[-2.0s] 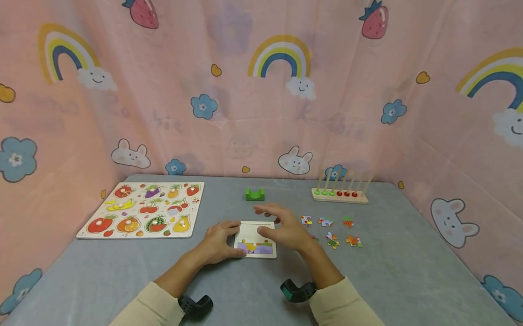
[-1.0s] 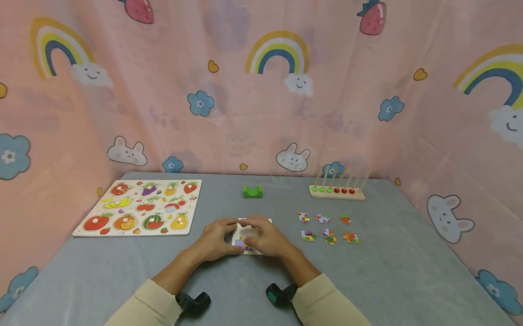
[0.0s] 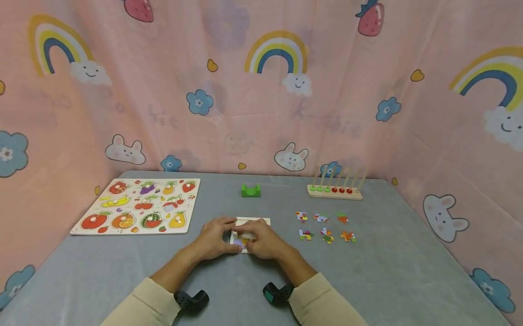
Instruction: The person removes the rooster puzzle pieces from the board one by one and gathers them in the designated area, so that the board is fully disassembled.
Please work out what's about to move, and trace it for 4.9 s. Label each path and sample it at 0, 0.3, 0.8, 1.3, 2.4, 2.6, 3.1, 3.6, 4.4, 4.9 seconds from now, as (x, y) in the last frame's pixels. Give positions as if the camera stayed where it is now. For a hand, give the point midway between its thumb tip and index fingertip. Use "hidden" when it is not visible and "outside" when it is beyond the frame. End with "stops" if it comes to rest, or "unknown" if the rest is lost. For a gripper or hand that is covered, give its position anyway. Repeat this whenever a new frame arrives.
purple corner puzzle piece with yellow tabs: (239, 242) (239, 242) (238, 240) (238, 240) (241, 237) (246, 234) (265, 229) (285, 233) (307, 241) (310, 247)
right hand: (248, 235) (248, 235) (247, 235) (245, 237) (246, 232) (251, 229) (270, 225) (290, 230) (313, 236) (316, 241)

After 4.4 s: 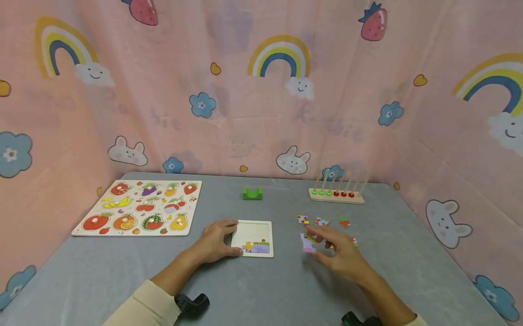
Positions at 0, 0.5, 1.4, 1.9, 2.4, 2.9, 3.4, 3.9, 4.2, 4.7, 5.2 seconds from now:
purple corner puzzle piece with yellow tabs: (309, 244) (312, 251) (311, 258) stops
right hand: (315, 240) (318, 245) (316, 250) (316, 248) (306, 237) (281, 227) (264, 225) (259, 231) (261, 236) (260, 248) (265, 244)

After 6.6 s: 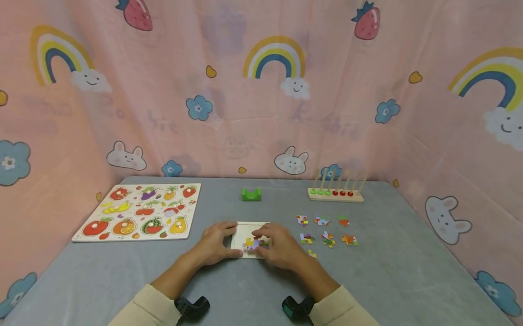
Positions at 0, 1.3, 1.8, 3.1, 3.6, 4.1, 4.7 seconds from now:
purple and yellow edge puzzle piece: (252, 244) (294, 235) (317, 237) (334, 257) stops
right hand: (262, 241) (304, 233) (326, 235) (341, 252) (341, 252) (340, 240) (311, 223)

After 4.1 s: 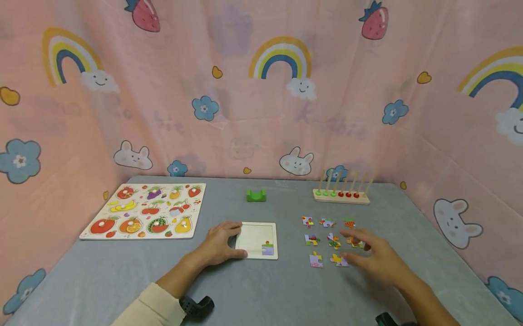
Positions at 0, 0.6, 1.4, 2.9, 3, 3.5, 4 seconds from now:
right hand: (345, 242) (316, 223) (285, 218) (272, 247) (272, 247) (274, 246) (275, 243)

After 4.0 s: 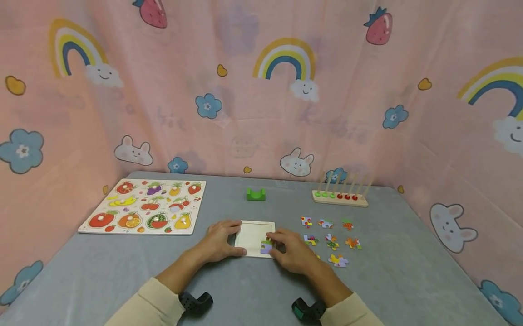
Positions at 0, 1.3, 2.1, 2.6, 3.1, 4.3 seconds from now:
purple and green corner puzzle piece: (266, 246) (278, 240) (324, 237) (347, 243) (357, 252) (358, 261)
right hand: (274, 243) (286, 238) (331, 236) (354, 242) (364, 248) (365, 259)

